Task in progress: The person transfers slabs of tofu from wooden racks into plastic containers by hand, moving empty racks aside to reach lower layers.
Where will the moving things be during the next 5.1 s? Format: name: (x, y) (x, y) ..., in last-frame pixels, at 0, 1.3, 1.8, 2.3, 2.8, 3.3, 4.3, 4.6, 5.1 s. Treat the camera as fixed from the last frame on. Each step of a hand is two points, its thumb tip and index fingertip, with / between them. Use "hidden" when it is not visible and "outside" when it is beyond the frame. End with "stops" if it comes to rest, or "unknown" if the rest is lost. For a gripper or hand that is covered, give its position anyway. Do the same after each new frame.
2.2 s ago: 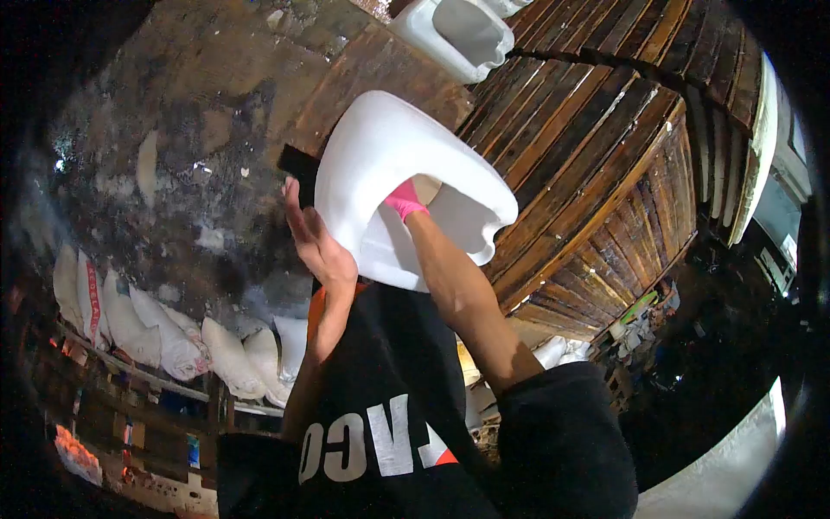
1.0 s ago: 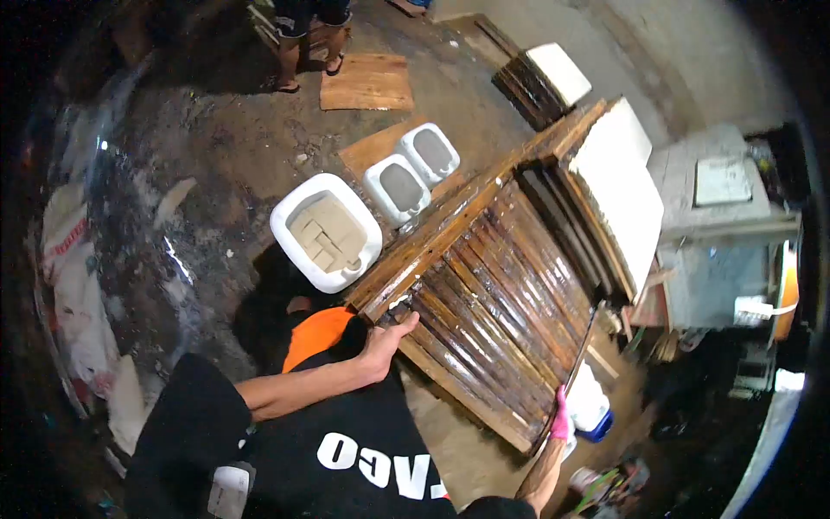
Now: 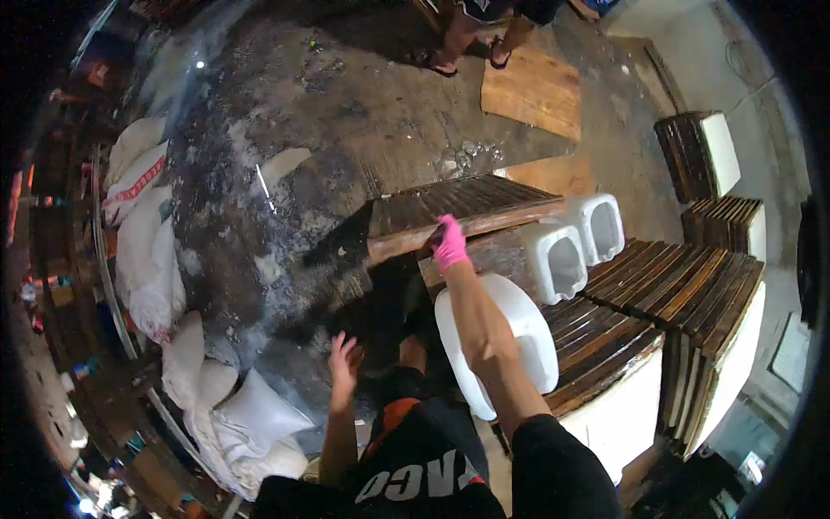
slatted wooden rack: (460, 211) hidden hidden (458, 245) stops
white tofu slab: hidden (561, 485) (560, 514) (509, 382) (481, 361) hidden hidden hidden hidden
white tofu slab: hidden hidden hidden hidden hidden hidden (554, 475) (573, 480) hidden
left hand: (336, 339)/(344, 333) (543, 494)/(574, 484) (556, 515)/(578, 505) (508, 394)/(502, 382) (501, 367)/(507, 357) (473, 365)/(482, 350) (537, 485)/(561, 474) (522, 404)/(514, 386) (469, 312)/(456, 292)
right hand: (445, 217)/(442, 221) (570, 492)/(570, 482) (566, 517)/(568, 505) (518, 397)/(514, 371) (495, 351)/(499, 348) (490, 335)/(491, 337) (548, 483)/(558, 474) (576, 485)/(580, 471) (471, 314)/(471, 313)

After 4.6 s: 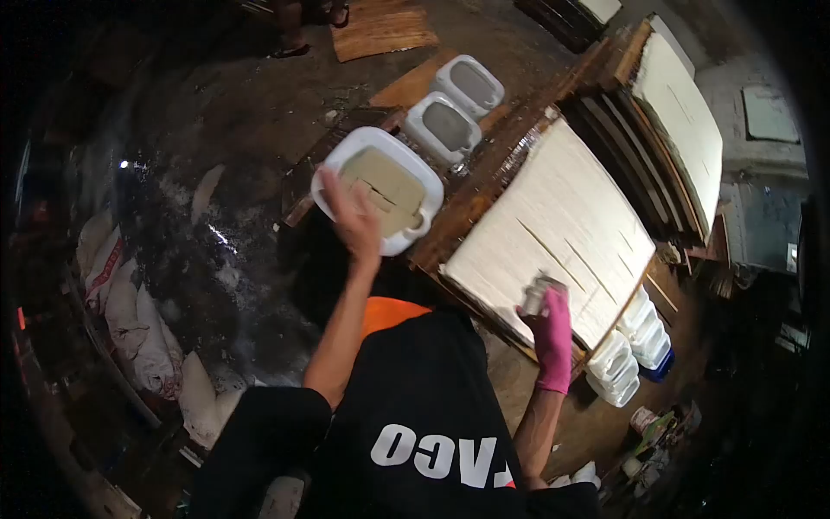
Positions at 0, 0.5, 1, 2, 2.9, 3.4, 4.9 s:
white tofu slab: hidden hidden hidden (522, 299) (359, 178) hidden hidden
white tofu slab: hidden hidden hidden (476, 263) (476, 263) (476, 263) (446, 221)
left hand: (360, 187)/(334, 168) (310, 159)/(302, 155) (313, 157)/(303, 154) (499, 318)/(523, 278) (371, 165)/(376, 173) (326, 149)/(324, 140) (437, 232)/(423, 214)
right hand: (544, 296)/(544, 280) (372, 200)/(374, 201) (363, 192)/(367, 185) (552, 292)/(536, 277) (370, 175)/(376, 173) (376, 165)/(385, 165) (466, 241)/(448, 214)

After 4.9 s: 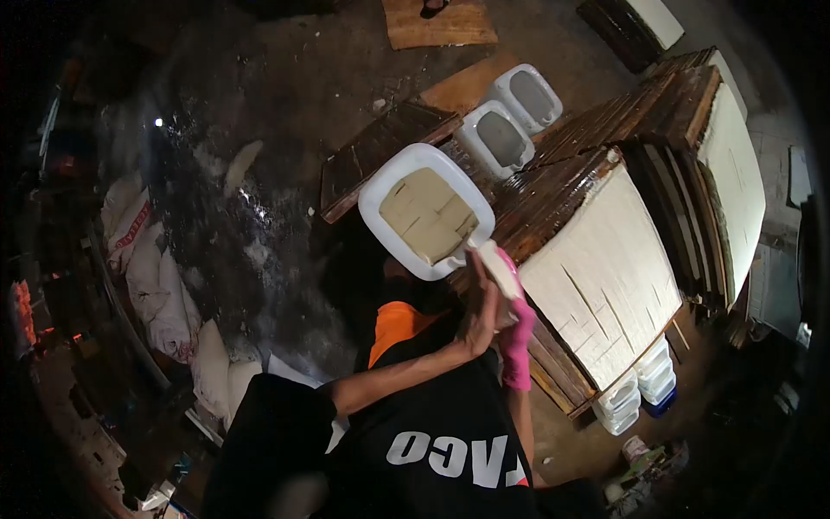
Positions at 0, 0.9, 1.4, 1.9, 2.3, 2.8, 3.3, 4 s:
white tofu slab: hidden hidden hidden (595, 347) (598, 349) (600, 377) (423, 210) hidden
left hand: (487, 283)/(474, 254) (473, 228)/(470, 226) (462, 252)/(463, 248) (424, 185)/(426, 184) (476, 241)/(472, 223) (587, 356)/(577, 316) (410, 176)/(421, 183) (372, 136)/(379, 128)
right hand: (513, 296)/(500, 263) (435, 215)/(437, 216) (431, 225)/(422, 229) (610, 368)/(614, 365) (626, 352)/(614, 341) (625, 399)/(626, 372) (419, 191)/(417, 190) (426, 183)/(424, 181)

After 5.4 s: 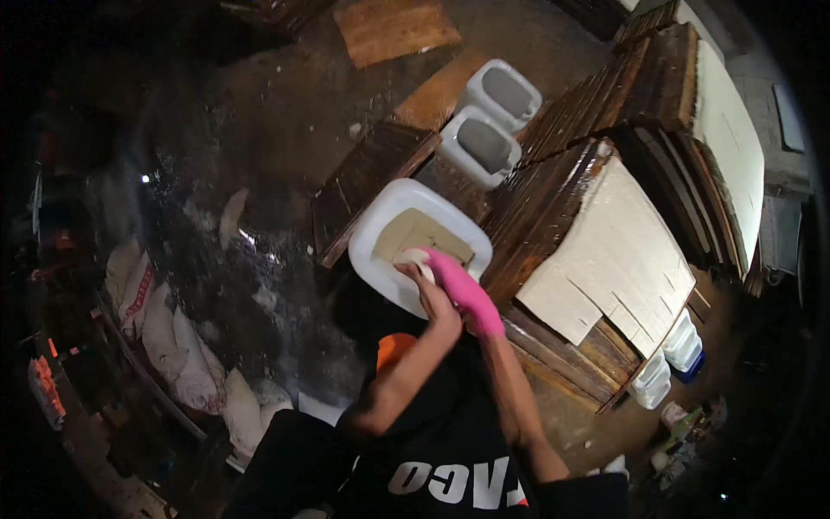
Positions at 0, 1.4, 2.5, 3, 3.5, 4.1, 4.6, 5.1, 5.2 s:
white tofu slab: (573, 311) (572, 304) (415, 266) hidden hidden hidden hidden hidden hidden
white tofu slab: hidden (637, 319) (637, 319) (637, 319) (637, 319) (633, 307) (632, 317) (549, 325) (472, 297)
left hand: (413, 269)/(430, 260) (549, 321)/(565, 277) (411, 247)/(414, 267) (382, 252)/(404, 254) (378, 230)/(385, 220) (501, 283)/(494, 259) (539, 298)/(531, 275) (546, 323)/(544, 298) (453, 276)/(481, 267)
right hand: (426, 267)/(416, 256) (588, 314)/(593, 302) (418, 234)/(414, 226) (449, 254)/(455, 254) (498, 272)/(485, 256) (661, 323)/(654, 310) (658, 321)/(650, 308) (582, 359)/(568, 299) (473, 295)/(465, 257)

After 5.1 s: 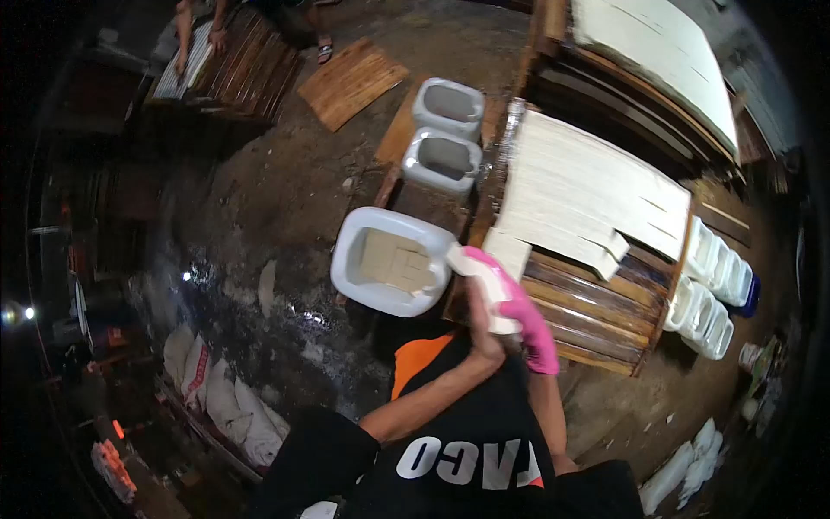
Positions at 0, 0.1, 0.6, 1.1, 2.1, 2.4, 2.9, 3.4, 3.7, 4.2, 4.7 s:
white tofu slab: (480, 285) (418, 284) hidden hidden hidden hidden hidden hidden hidden hidden hidden
white tofu slab: (597, 253) (597, 253) (597, 253) (597, 253) (592, 236) (594, 255) (390, 273) hidden hidden hidden hidden
left hand: (469, 284)/(477, 264) (388, 269)/(415, 255) (367, 244)/(373, 241) (342, 242)/(353, 236) (484, 275)/(484, 255) (509, 275)/(506, 254) (364, 268)/(383, 262) (314, 245)/(327, 237) (305, 243)/(315, 233) (513, 222)/(498, 189) (532, 224)/(524, 195)
right hand: (494, 303)/(474, 253) (404, 278)/(399, 252) (392, 275)/(395, 272) (400, 235)/(403, 234) (622, 224)/(603, 219) (628, 261)/(610, 246) (381, 268)/(383, 263) (386, 256)/(395, 256) (395, 240)/(398, 243) (568, 223)/(582, 209) (572, 204)/(564, 210)

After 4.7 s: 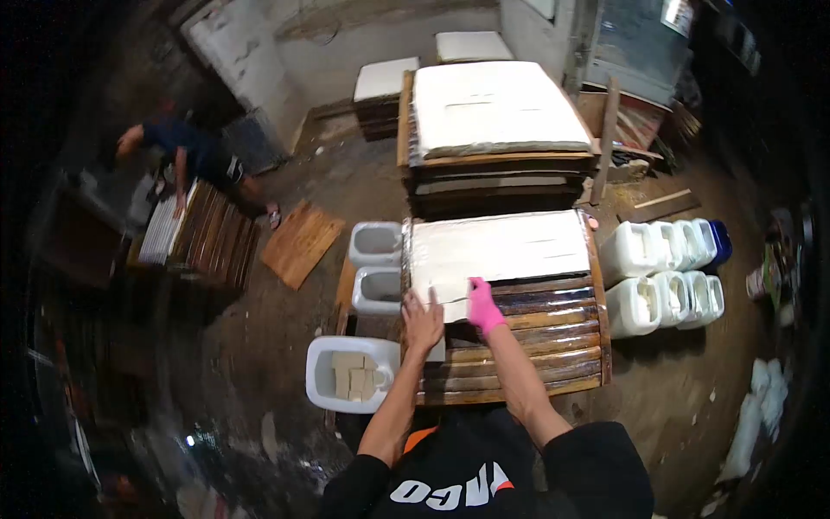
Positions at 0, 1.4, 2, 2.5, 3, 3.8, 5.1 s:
white tofu block: (436, 348) (436, 348) (436, 348) (434, 345) (348, 376) hidden hidden
narrow white tofu block: hidden (427, 308) (427, 308) (427, 308) (427, 308) (427, 308) (501, 351)
left hand: (441, 308)/(428, 290) (320, 379)/(333, 374) (327, 362)/(329, 354) (415, 347)/(410, 332) (330, 382)/(325, 372) (284, 391)/(292, 385) (478, 365)/(481, 343)
right hand: (471, 279)/(467, 287) (373, 372)/(380, 368) (366, 361)/(366, 355) (436, 337)/(435, 332) (356, 396)/(353, 379) (392, 365)/(400, 359) (506, 380)/(526, 332)

